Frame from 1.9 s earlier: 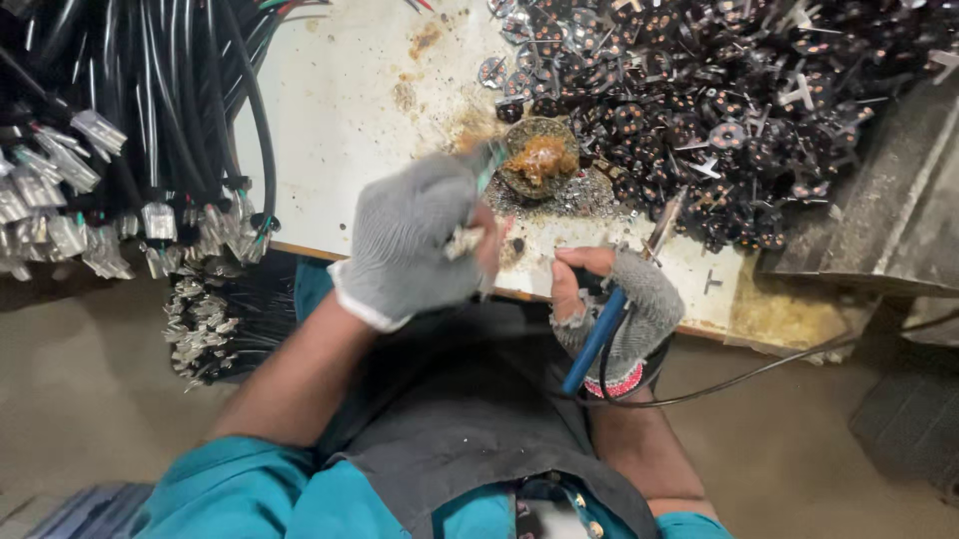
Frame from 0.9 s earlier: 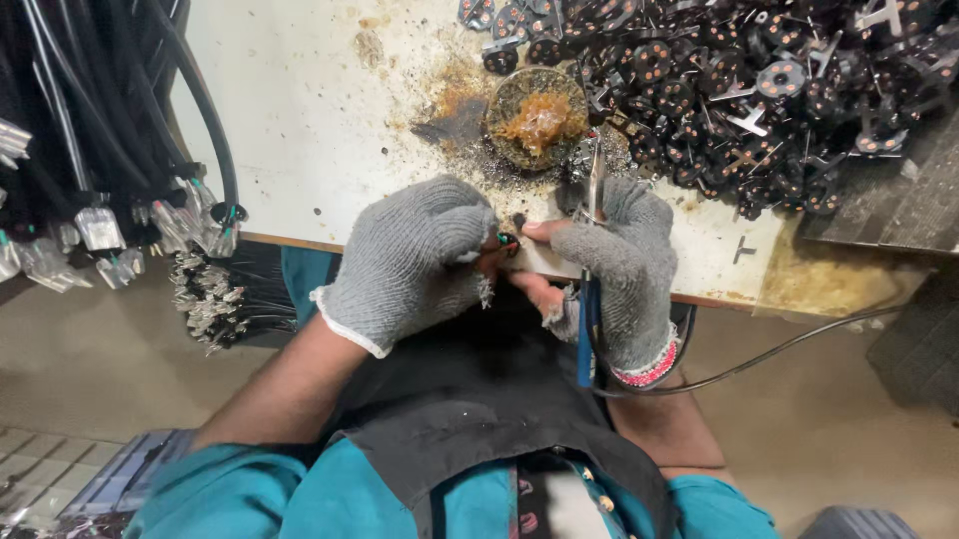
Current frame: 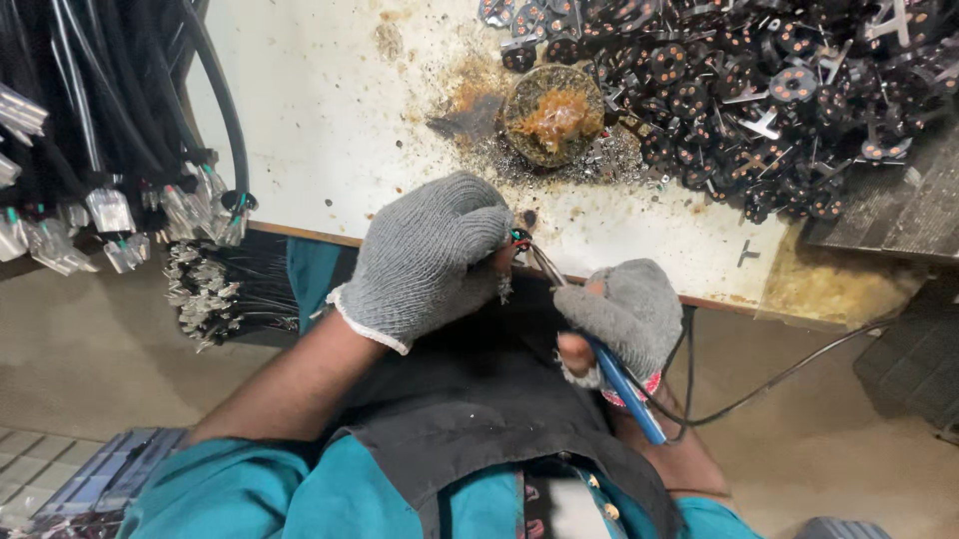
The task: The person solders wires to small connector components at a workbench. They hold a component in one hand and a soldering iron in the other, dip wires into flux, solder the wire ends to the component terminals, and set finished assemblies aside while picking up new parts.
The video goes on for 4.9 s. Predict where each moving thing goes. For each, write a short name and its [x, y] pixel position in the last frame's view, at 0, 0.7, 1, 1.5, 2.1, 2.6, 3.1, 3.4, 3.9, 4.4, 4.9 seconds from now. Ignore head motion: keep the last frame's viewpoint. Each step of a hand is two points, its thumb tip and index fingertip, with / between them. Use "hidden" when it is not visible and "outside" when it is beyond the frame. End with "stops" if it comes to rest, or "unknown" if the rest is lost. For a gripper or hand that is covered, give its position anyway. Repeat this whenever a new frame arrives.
blue-handled soldering iron: [595, 341] [574, 347] [583, 350] [575, 353] [617, 314] [760, 199] [698, 277] [660, 258] [611, 235] [595, 265] [641, 284]
black cable with round connector attached: [496, 244] [501, 250] [503, 249] [503, 252] [505, 241] [506, 235] [504, 239] [502, 239] [505, 236] [505, 225] [478, 226]
round black connector: hidden hidden hidden hidden hidden hidden [590, 212] [582, 208] [574, 196] [571, 202] [567, 206]
left hand: [501, 252]/[495, 238] [504, 268]/[504, 241] [508, 263]/[508, 236] [504, 270]/[502, 243] [512, 249]/[511, 231] [519, 239]/[512, 224] [510, 242]/[505, 227] [508, 243]/[503, 230] [511, 244]/[504, 230] [504, 235]/[498, 217] [468, 277]/[468, 217]
right hand: [548, 333]/[557, 297] [543, 324]/[555, 339] [553, 327]/[558, 326] [545, 322]/[565, 353] [581, 306]/[596, 277] [710, 153]/[753, 146] [606, 227]/[637, 233] [589, 221]/[621, 214] [582, 212]/[590, 193] [560, 223]/[559, 229] [555, 245]/[569, 223]

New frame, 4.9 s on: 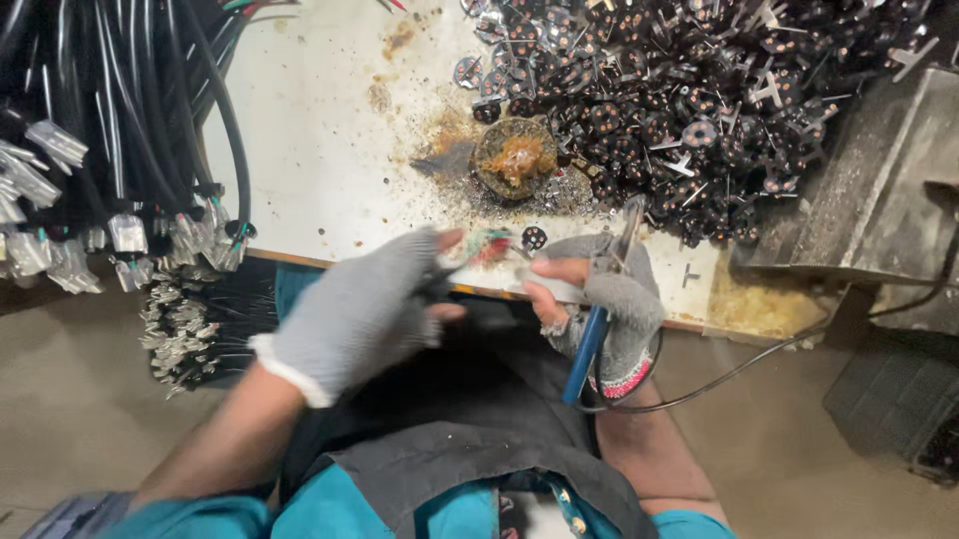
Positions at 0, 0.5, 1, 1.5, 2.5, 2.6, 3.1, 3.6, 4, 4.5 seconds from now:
blue-handled soldering iron: [601, 305] [557, 294] [562, 293] [620, 306] [611, 335] [611, 335] [607, 334] [604, 329] [578, 288] [580, 303]
black cable with red and green wires: hidden hidden hidden [446, 324] [488, 320] [488, 321] [478, 316] [476, 313] [438, 193] [457, 262]
round black connector: [533, 238] [524, 247] [515, 254] [514, 250] [514, 250] [514, 250] [514, 250] [514, 250] [516, 255] [503, 262]
right hand: [524, 273]/[536, 252] [537, 247]/[548, 230] [504, 267]/[535, 262] [520, 300]/[552, 251] [523, 323]/[536, 314] [525, 326]/[540, 316] [525, 332]/[534, 316] [517, 324]/[524, 319] [526, 267]/[537, 244] [518, 332]/[533, 278]

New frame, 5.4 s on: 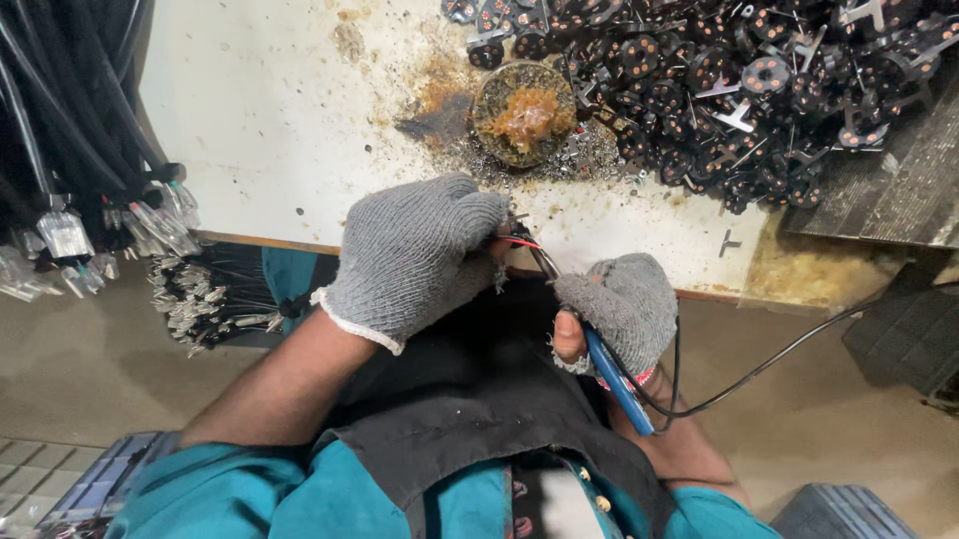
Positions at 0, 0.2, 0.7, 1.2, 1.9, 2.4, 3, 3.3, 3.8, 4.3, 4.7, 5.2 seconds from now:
blue-handled soldering iron: [589, 329] [568, 338] [575, 335] [567, 338] [590, 317] [623, 259] [627, 245] [629, 260] [621, 271] [623, 268] [627, 267] [622, 274]
round black connector: [517, 229] [520, 232] [519, 229] [519, 230] [519, 227] [519, 223] [526, 247] [529, 259] [518, 195] [517, 204] [517, 202] [508, 183]
left hand: [497, 253]/[488, 238] [498, 253]/[488, 234] [500, 254]/[488, 234] [501, 257]/[491, 232] [503, 249]/[494, 224] [509, 252]/[491, 224] [506, 255]/[494, 220] [503, 261]/[502, 252] [503, 255]/[498, 249] [497, 276]/[494, 262] [497, 282]/[505, 264] [513, 264]/[499, 251]
right hand: [553, 305]/[558, 281] [547, 297]/[558, 329] [542, 315]/[546, 313] [542, 304]/[552, 334] [574, 284]/[576, 283] [534, 256]/[541, 239] [550, 230]/[626, 207] [553, 241]/[589, 229] [531, 257]/[555, 253] [538, 271]/[616, 237] [538, 269]/[623, 245] [541, 277]/[584, 252]

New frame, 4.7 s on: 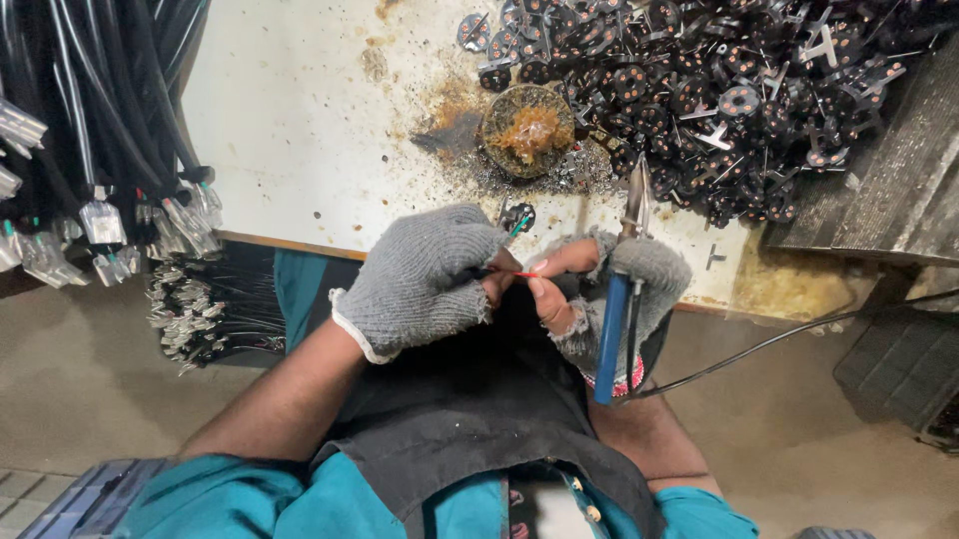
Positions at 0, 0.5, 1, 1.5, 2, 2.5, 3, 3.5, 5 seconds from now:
blue-handled soldering iron: [620, 280] [616, 286] [613, 271] [606, 276] [605, 279] [563, 280] [564, 280] [574, 317] [558, 344]
black cable with red and green wires: [487, 268] [483, 261] [437, 147] [443, 156] [442, 252] [492, 280] [481, 249] [484, 246] [490, 248]
round black connector: [518, 217] [509, 200] [458, 71] [457, 92] [489, 178] [515, 280] [503, 237] stops
left hand: [497, 293]/[505, 276] [513, 277]/[499, 265] [477, 157]/[463, 144] [485, 169]/[462, 156] [478, 257]/[460, 251] [486, 329]/[479, 304] [480, 274]/[473, 253] [495, 247]/[479, 233] [500, 262]/[497, 235]
right hand: [536, 283]/[617, 258] [540, 289]/[580, 266] [545, 239]/[565, 241] [539, 248]/[575, 242] [538, 251]/[549, 231] [517, 260]/[513, 242] [512, 258]/[527, 234] [524, 333]/[543, 269] [527, 316]/[528, 318]

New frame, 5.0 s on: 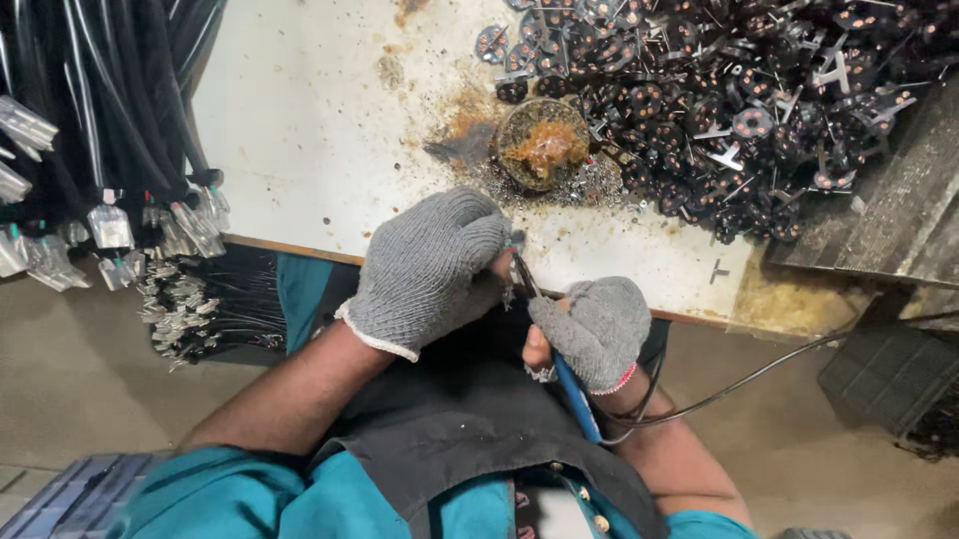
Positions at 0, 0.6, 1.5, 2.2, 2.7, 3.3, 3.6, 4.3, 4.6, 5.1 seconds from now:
blue-handled soldering iron: [557, 350] [638, 324] [624, 292] [592, 273] [574, 308] [590, 288] [594, 294] [574, 290] [567, 289] [564, 288]
round black connector: [514, 241] [516, 237] [516, 240] [518, 237] [520, 236] [523, 241] [529, 264] hidden hidden hidden
round black connector: hidden hidden [555, 266] [549, 244] [554, 241] [549, 241] [545, 241] [526, 240] stops
left hand: [504, 269]/[502, 242] [506, 246]/[496, 242] [503, 244]/[497, 240] [501, 245]/[494, 240] [505, 247]/[503, 234] [502, 256]/[488, 242] [492, 278]/[490, 246] [600, 244]/[652, 212] [242, 92]/[209, 84] [192, 96]/[154, 69]
right hand: [526, 321]/[528, 324] [595, 317]/[626, 272] [571, 269]/[598, 258] [551, 248]/[557, 233] [550, 289]/[553, 286] [512, 283]/[543, 237] [513, 283]/[540, 246] [550, 258]/[546, 240] [533, 254]/[535, 235] [521, 252]/[537, 237]

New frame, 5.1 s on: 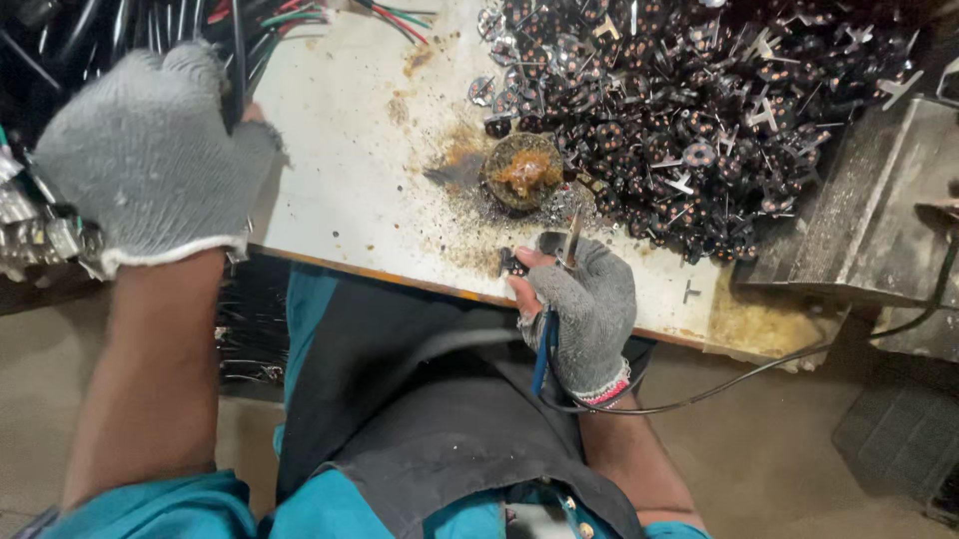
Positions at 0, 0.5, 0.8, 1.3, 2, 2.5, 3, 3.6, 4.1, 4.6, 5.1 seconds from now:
blue-handled soldering iron: [551, 308] [635, 324] [613, 353] [613, 347] [603, 345] [599, 330] [587, 311] [563, 309] [579, 340] [566, 367] [553, 377]
black cable with red and green wires: [235, 75] [457, 328] [449, 358] [476, 336] [468, 329] [482, 327] [456, 199] [453, 210] [481, 283] [487, 286] [491, 286]
left hand: [233, 137]/[205, 113] [403, 355]/[394, 340] [411, 405]/[438, 341] [511, 356]/[503, 336] [504, 353]/[492, 327] [496, 341]/[488, 323] [486, 211]/[470, 201] [489, 218]/[472, 207] [491, 291]/[489, 279] [493, 294]/[487, 279] [500, 297]/[497, 275]
right hand: [512, 276]/[525, 260] [553, 313]/[588, 293] [534, 344]/[535, 337] [530, 338]/[541, 331] [525, 343]/[533, 335] [520, 328]/[540, 328] [540, 279]/[552, 268] [513, 289]/[528, 268] [541, 362]/[569, 315] [536, 349]/[541, 330] [532, 341]/[539, 371]

